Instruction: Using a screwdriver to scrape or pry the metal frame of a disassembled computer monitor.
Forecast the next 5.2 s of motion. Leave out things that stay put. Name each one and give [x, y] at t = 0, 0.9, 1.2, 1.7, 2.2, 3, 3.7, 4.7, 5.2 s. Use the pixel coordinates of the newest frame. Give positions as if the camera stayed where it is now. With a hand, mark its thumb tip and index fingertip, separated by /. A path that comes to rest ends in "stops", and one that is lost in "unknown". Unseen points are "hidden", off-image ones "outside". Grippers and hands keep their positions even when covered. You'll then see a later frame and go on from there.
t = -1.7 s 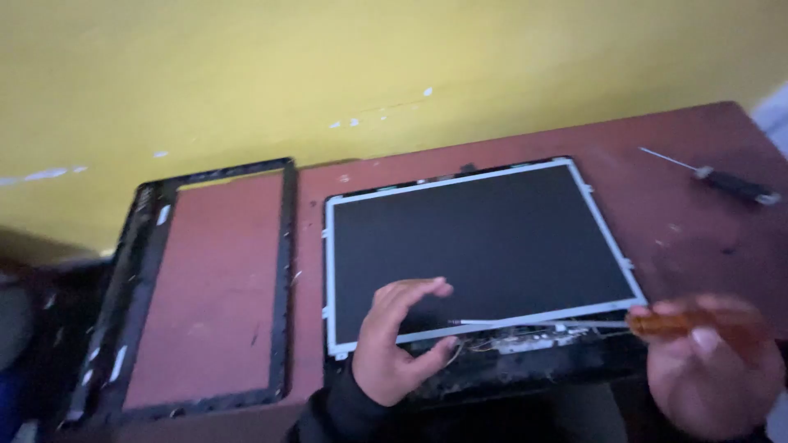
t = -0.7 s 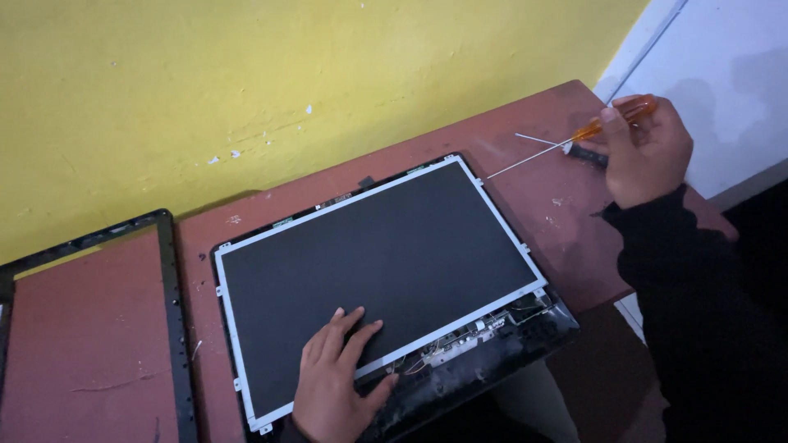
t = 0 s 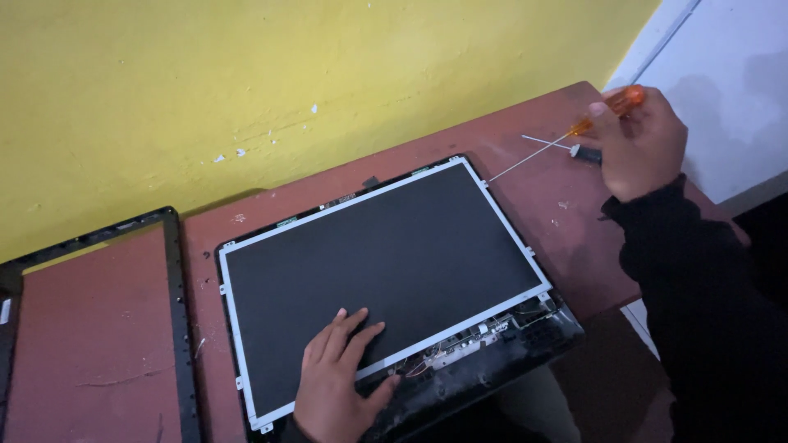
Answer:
orange-handled screwdriver: [580, 128] [519, 90] [526, 87] [519, 96] [516, 97] [516, 99] [516, 102] [525, 111] [511, 99]
left hand: [397, 374]/[382, 323] [498, 174]/[478, 163] [495, 177]/[490, 167] [493, 176]/[489, 167] [495, 175]/[493, 168] [494, 172]/[497, 158] [488, 168]/[500, 157] [495, 172]/[499, 164] [492, 169]/[495, 164]
right hand: [599, 103]/[605, 104] [501, 104]/[515, 95] [506, 99]/[522, 87] [541, 64]/[515, 49] [518, 67]/[509, 37] [527, 66]/[515, 50] [512, 72]/[503, 57] [498, 75]/[504, 37] [509, 73]/[505, 43]

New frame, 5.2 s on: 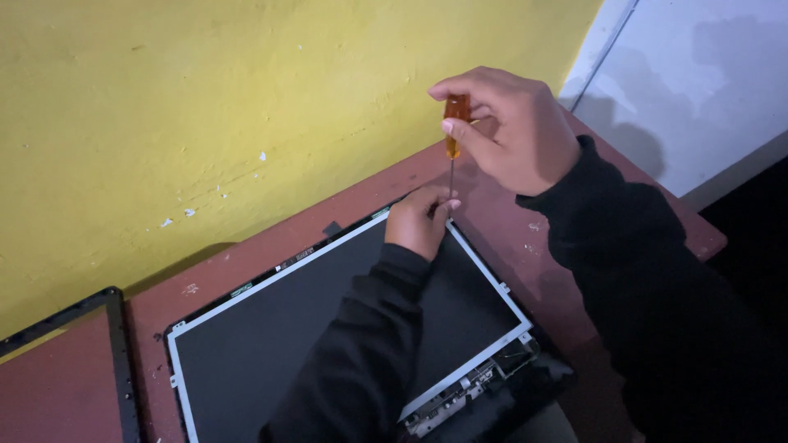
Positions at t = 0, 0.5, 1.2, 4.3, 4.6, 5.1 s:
orange-handled screwdriver: [452, 148] [458, 152] [457, 162] [468, 348] [457, 376] [467, 400]
left hand: [453, 202]/[455, 197] [460, 204]/[461, 190] [453, 202]/[463, 190] outside outside outside
right hand: [445, 122]/[436, 94] [436, 122]/[479, 115] [422, 144]/[464, 126] [489, 326]/[479, 306] [474, 354]/[468, 332] [496, 385]/[511, 354]

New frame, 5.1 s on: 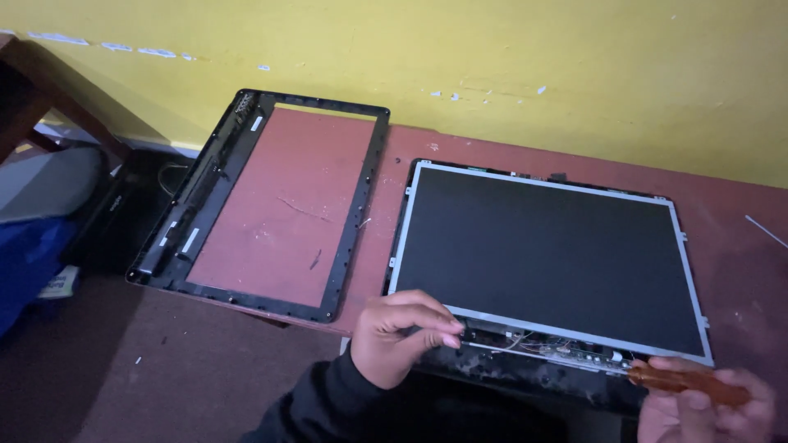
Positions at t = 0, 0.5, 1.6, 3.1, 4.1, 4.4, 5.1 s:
orange-handled screwdriver: [642, 374] [644, 376] [626, 362] [620, 358] [475, 218] [472, 219] [459, 218]
left hand: [460, 339]/[460, 329] [467, 351]/[466, 321] [466, 341]/[468, 311] [467, 349]/[471, 328] [403, 290]/[389, 260] stops
right hand: [695, 381]/[727, 372] [695, 384]/[728, 374] [666, 366]/[697, 354] [661, 359]/[677, 335] [494, 203]/[511, 165] [489, 202]/[504, 165] [472, 203]/[485, 164]

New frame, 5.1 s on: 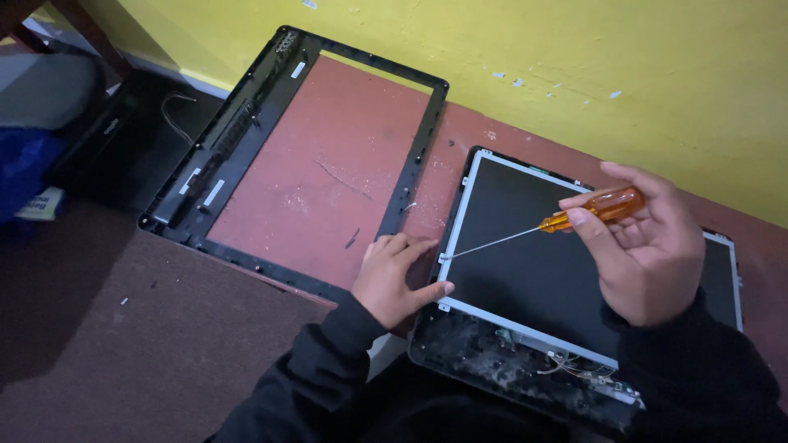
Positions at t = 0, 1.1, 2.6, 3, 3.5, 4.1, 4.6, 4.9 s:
orange-handled screwdriver: [554, 223] [551, 222] [549, 222] [550, 223] [548, 223] [529, 214] [501, 189] [487, 195]
left hand: [452, 283]/[434, 243] [451, 284]/[434, 242] [439, 261]/[436, 260] [438, 258]/[437, 256] [436, 256]/[440, 255] [442, 255]/[448, 243] [453, 252]/[454, 241] [451, 249]/[451, 241]
right hand: [574, 209]/[603, 168] [573, 206]/[603, 164] [566, 209]/[598, 166] [567, 211]/[599, 168] [564, 212]/[594, 170] [537, 205]/[568, 146] [483, 197]/[501, 130] [476, 215]/[467, 191]

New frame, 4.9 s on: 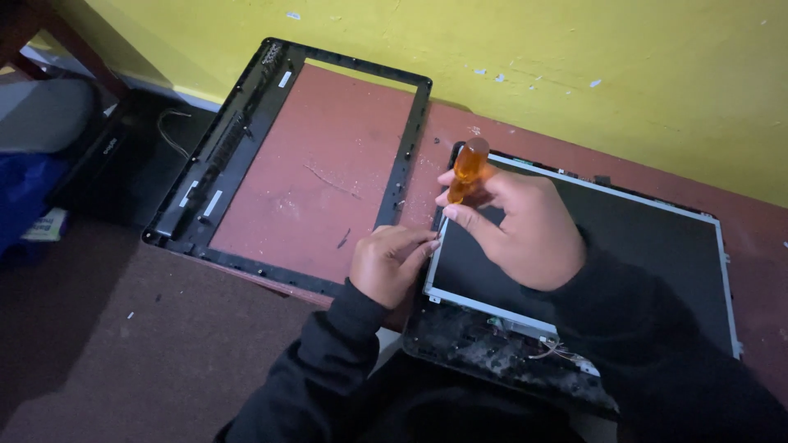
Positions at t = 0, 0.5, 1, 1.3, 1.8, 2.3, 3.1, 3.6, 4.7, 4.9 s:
orange-handled screwdriver: [459, 188] [453, 194] [466, 202] [454, 187] [457, 198] [462, 197] [471, 202] [464, 217] [472, 210] [468, 223]
left hand: [434, 244]/[435, 236] [445, 249]/[440, 233] [447, 248]/[450, 234] [447, 237]/[446, 232] [451, 235]/[449, 236] [447, 233]/[444, 233] [462, 242]/[448, 226] [446, 231]/[455, 219] [439, 213]/[444, 247] [433, 211]/[439, 242]
right hand: [450, 208]/[440, 186] [440, 214]/[441, 213] [444, 221]/[445, 221] [435, 220]/[437, 210] [432, 220]/[447, 218] [437, 218]/[457, 218] [431, 187]/[447, 144] [455, 196]/[463, 165] [439, 212]/[438, 165] [471, 203]/[430, 180]

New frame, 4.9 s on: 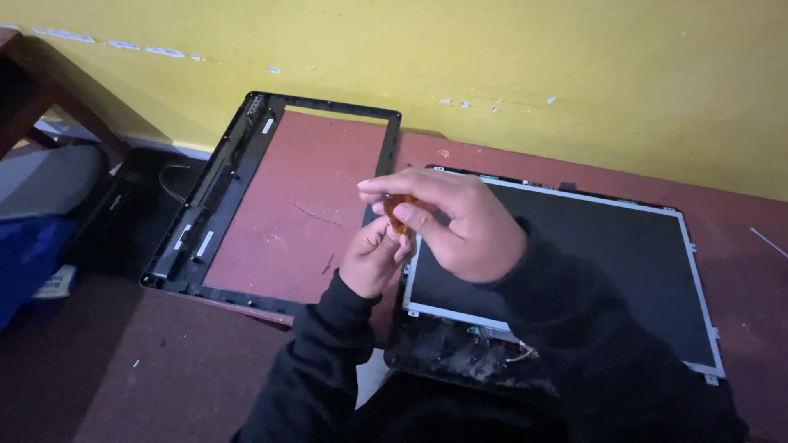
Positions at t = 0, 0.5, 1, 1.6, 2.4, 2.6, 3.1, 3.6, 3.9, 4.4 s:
orange-handled screwdriver: [399, 221] [450, 210] [680, 390] [726, 419] [711, 396] [716, 428] [710, 435] [711, 432] [714, 433] [731, 403]
left hand: [395, 222]/[405, 250] [391, 175]/[394, 164] [406, 168]/[413, 166] [409, 163]/[406, 168] [561, 303]/[551, 314] [602, 326]/[587, 334] [609, 332]/[595, 340] [604, 327]/[586, 333] [573, 321]/[564, 330] [602, 323]/[587, 324]
right hand: [399, 204]/[364, 189] [431, 195]/[471, 169] [749, 370]/[757, 354] [784, 422]/outside [759, 423]/outside outside/[786, 436] outside/[753, 426] outside outside/[773, 434] [787, 426]/outside

